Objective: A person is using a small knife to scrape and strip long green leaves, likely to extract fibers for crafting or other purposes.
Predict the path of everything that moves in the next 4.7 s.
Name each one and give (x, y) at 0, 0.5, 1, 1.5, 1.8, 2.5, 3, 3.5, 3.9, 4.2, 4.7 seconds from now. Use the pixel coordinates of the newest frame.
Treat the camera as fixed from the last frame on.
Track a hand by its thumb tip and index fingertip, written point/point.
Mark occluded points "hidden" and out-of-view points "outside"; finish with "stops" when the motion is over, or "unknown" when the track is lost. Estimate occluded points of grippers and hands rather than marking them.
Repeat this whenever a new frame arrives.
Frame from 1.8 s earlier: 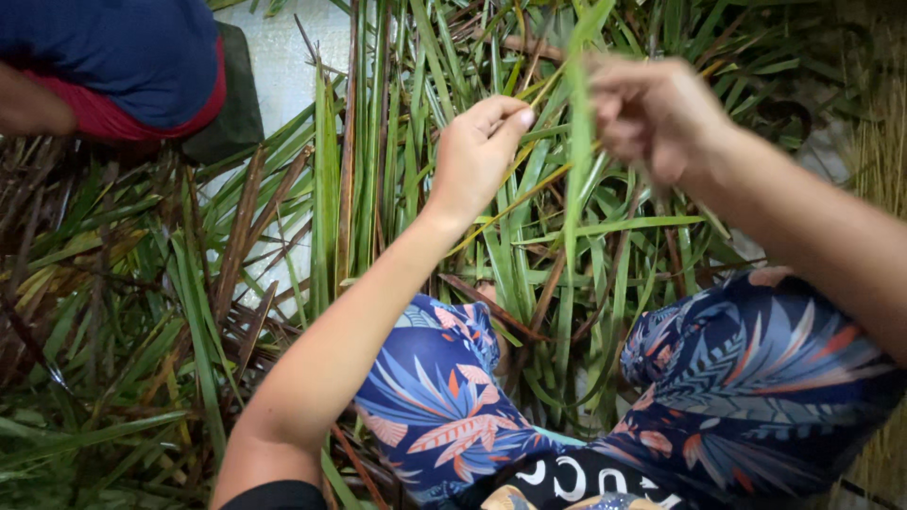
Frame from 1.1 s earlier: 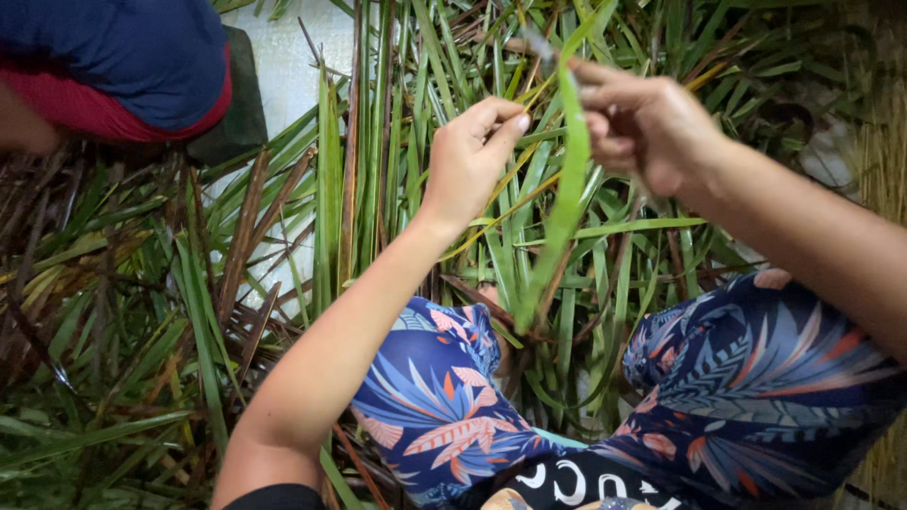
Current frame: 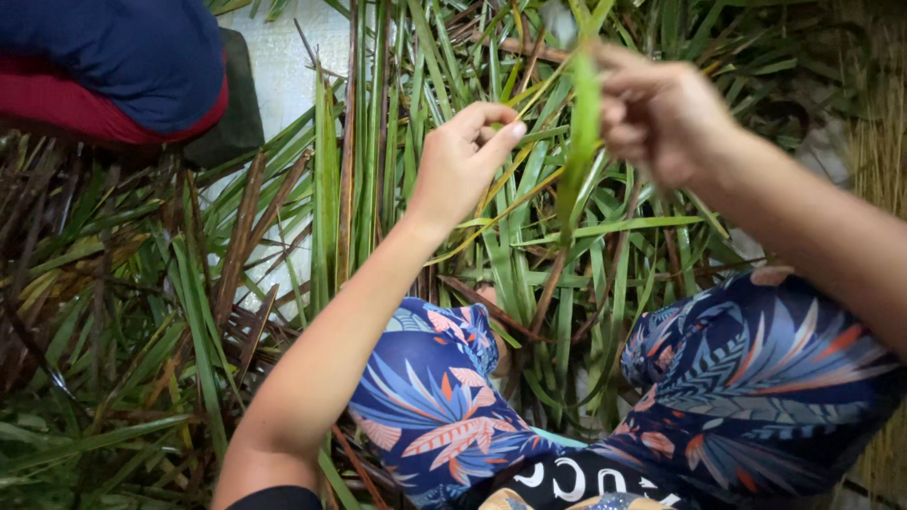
small knife: (602, 92) (648, 84) (598, 75) (658, 68) (579, 116) (685, 59) (593, 81) (608, 77) (571, 115) (598, 83) (570, 116)
long green leaf with thin midrib: (556, 76) (563, 60) (554, 69) (380, 32) (336, 32) (402, 46) (609, 52) (569, 65) (550, 58) (550, 66) (543, 77)
left hand: (520, 128)/(522, 123) (503, 135)/(511, 131) (504, 127)/(516, 120) (385, 64)/(389, 55) (324, 38)/(342, 35) (282, 60)/(300, 53) (563, 128)/(546, 79) (523, 130)/(546, 135) (514, 113)/(529, 112) (503, 117)/(518, 103) (518, 116)/(530, 106)
right hand: (598, 88)/(580, 47) (635, 50)/(617, 0) (603, 79)/(577, 42) (645, 54)/(615, 62) (574, 100)/(521, 101) (676, 0)/(673, 9) (581, 74)/(559, 66) (600, 74)/(579, 35) (566, 117)/(531, 65) (596, 84)/(562, 31) (568, 117)/(526, 68)

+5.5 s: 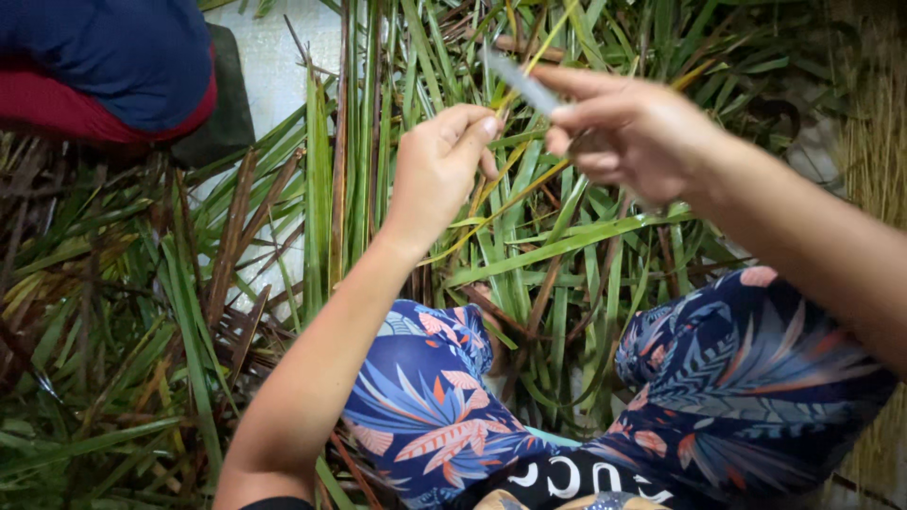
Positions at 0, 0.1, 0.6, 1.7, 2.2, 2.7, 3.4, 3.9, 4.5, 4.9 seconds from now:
small knife: (561, 116) (555, 122) (749, 33) hidden hidden (724, 26) (601, 60) (572, 84) (544, 115) (557, 101)
long green palm leaf: hidden hidden hidden (370, 205) (377, 191) (481, 28) (568, 39) (589, 10) (581, 26) (575, 29)
left hand: (495, 127)/(509, 127) (497, 129)/(512, 128) (475, 142)/(490, 140) (375, 347)/(358, 349) (389, 312)/(373, 309) (471, 73)/(483, 52) (526, 130)/(521, 168) (547, 124)/(542, 130) (521, 107)/(527, 87) (533, 101)/(545, 88)
right hand: (556, 126)/(523, 72) (553, 117)/(521, 76) outside unknown

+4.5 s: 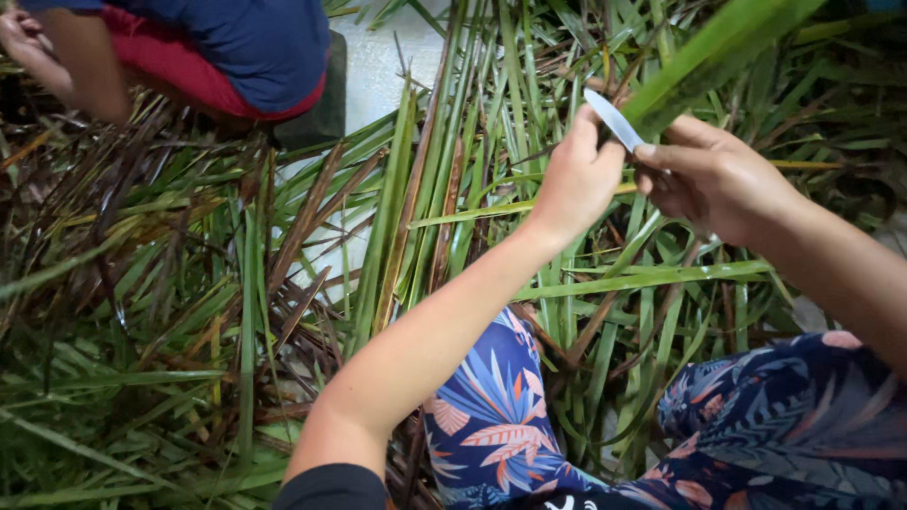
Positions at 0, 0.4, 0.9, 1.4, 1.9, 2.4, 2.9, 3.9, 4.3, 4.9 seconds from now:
small knife: (638, 150) (655, 138) (672, 122) (653, 154) (718, 124) (709, 109) (755, 123) (713, 94) (669, 123) (670, 129)
long green palm leaf: (680, 78) (675, 79) (641, 72) (638, 75) (646, 102) (639, 104) (630, 119) (662, 102) (666, 100) (675, 107)
left hand: (617, 140)/(625, 123) (631, 135)/(644, 125) (618, 129)/(624, 133) (603, 136)/(617, 131) (608, 165)/(618, 164) (580, 180)/(582, 171) (587, 183)/(599, 171) (585, 176)/(593, 150) (634, 143)/(638, 141) (646, 147)/(653, 144)
right hand: (638, 156)/(673, 157) (655, 144)/(677, 156) (679, 129)/(674, 79) (660, 167)/(623, 115) (722, 115)/(708, 70) (715, 125)/(725, 75) (751, 105)/(730, 52) (715, 122)/(686, 75) (689, 146)/(668, 121) (694, 151)/(663, 128)

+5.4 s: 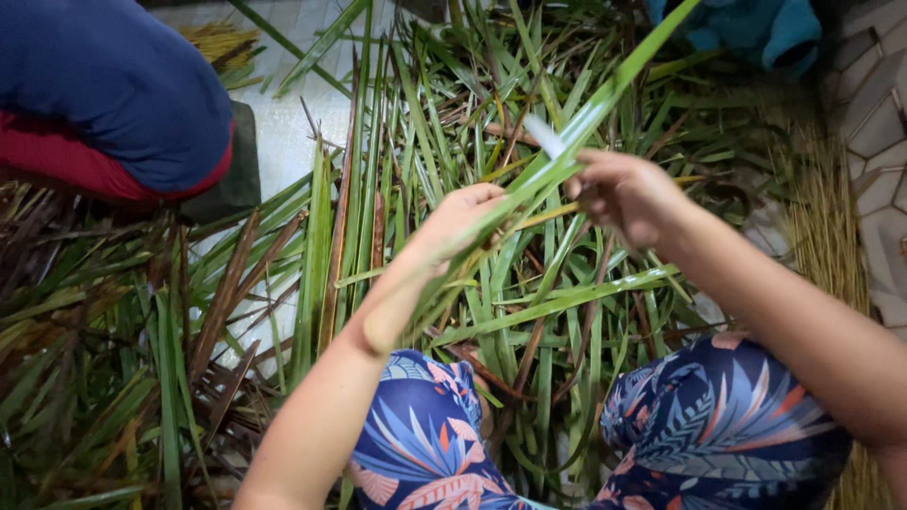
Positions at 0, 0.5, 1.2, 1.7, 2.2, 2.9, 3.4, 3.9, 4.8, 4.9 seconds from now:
small knife: (570, 163) (593, 139) (570, 158) (586, 143) (683, 145) (591, 162) (750, 111) (780, 96) (546, 175) (541, 180)
long green palm leaf: (560, 153) (557, 154) (546, 153) (534, 176) (550, 166) (582, 168) (542, 169) (464, 122) (543, 107) (552, 110)
left hand: (511, 202)/(517, 209) (504, 212)/(512, 217) (504, 200)/(504, 193) (548, 165)/(552, 169) (500, 218)/(505, 230) (552, 175)/(558, 185) (484, 238)/(487, 230) (434, 194)/(417, 188) (511, 155)/(522, 146) (519, 157)/(532, 147)
right hand: (585, 173)/(576, 153) (603, 151)/(600, 129) (577, 167)/(572, 142) (600, 156)/(584, 130) (684, 131)/(677, 111) (596, 187)/(607, 85) (733, 95)/(724, 100) (772, 90)/(860, 56) (546, 175)/(530, 143) (538, 176)/(524, 152)

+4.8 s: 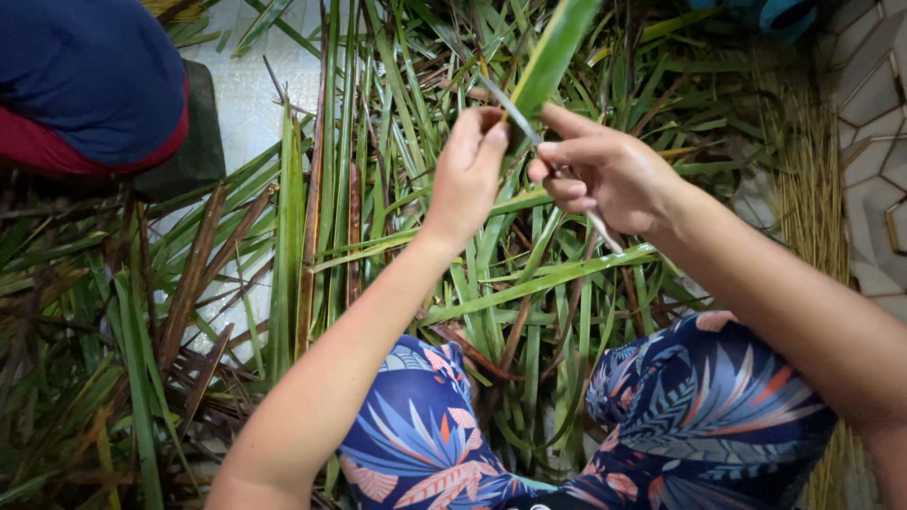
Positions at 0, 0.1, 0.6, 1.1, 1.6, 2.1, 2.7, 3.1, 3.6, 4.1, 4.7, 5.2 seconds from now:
small knife: (544, 153) (538, 159) (548, 162) (589, 124) (613, 190) (548, 159) (553, 165) (556, 168) (570, 163) (600, 116) (662, 96) (545, 177)
long green palm leaf: (541, 74) (552, 77) (585, 98) (558, 83) (476, 63) (556, 81) (567, 89) (549, 91) (535, 102) (556, 109) (581, 91) (565, 111)
left hand: (504, 129)/(516, 119) (513, 132)/(528, 120) (514, 145)/(529, 142) (512, 147)/(504, 178) (453, 128)/(470, 129) (513, 145)/(525, 146) (508, 150)/(518, 165) (504, 161)/(504, 179) (495, 162)/(508, 179) (502, 173)/(508, 187) (499, 176)/(514, 168) (505, 171)/(523, 175)
right hand: (544, 155)/(526, 115) (536, 155)/(519, 126) (547, 163)/(523, 132) (585, 143)/(583, 124) (624, 195)/(576, 166) (546, 169)/(510, 112) (547, 173)/(516, 122) (558, 165)/(527, 107) (569, 173)/(543, 114) (605, 130)/(578, 67) (658, 89)/(635, 29) (555, 192)/(520, 140)

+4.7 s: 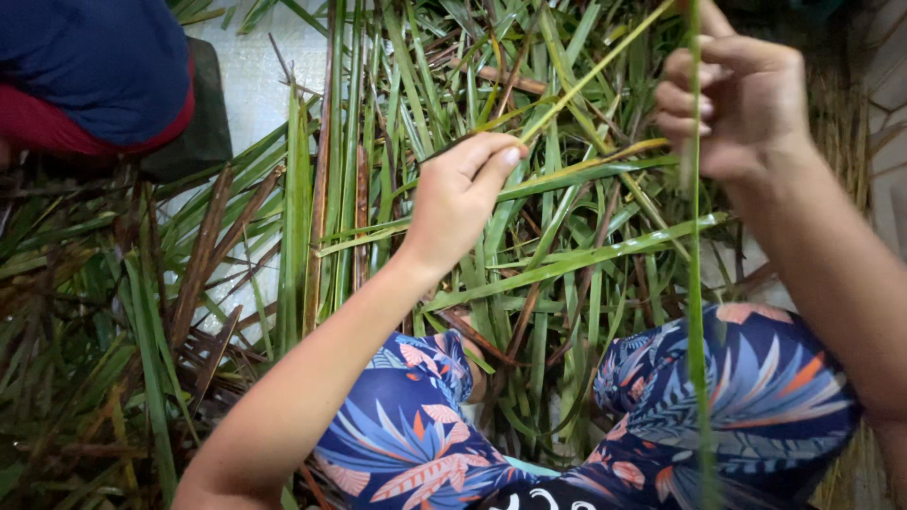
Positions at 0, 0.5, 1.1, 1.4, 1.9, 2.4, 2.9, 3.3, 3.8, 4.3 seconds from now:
small knife: (689, 71) (561, 157) (573, 149) (670, 83) (682, 83) (673, 94) (587, 131) (593, 126) (590, 128) (668, 78)
long green palm leaf: (602, 65) (584, 86) (556, 85) (546, 108) (567, 120) (586, 103) (579, 94) (579, 103) (579, 105) (601, 104)
left hand: (513, 155)/(529, 148) (519, 150)/(538, 155) (516, 151)/(528, 161) (507, 167)/(516, 183) (502, 161)/(514, 155) (499, 159)/(514, 154) (519, 144)/(530, 139) (519, 151)/(535, 148) (502, 162)/(510, 151) (502, 176)/(510, 182)
right hand: (686, 62)/outside (571, 173)/(535, 118) (579, 156)/(544, 92) (664, 96)/(646, 45) (681, 82)/(660, 16) (665, 98)/(652, 23) (590, 144)/(565, 103) (600, 136)/(567, 65) (590, 139)/(565, 94) (663, 77)/(640, 13)

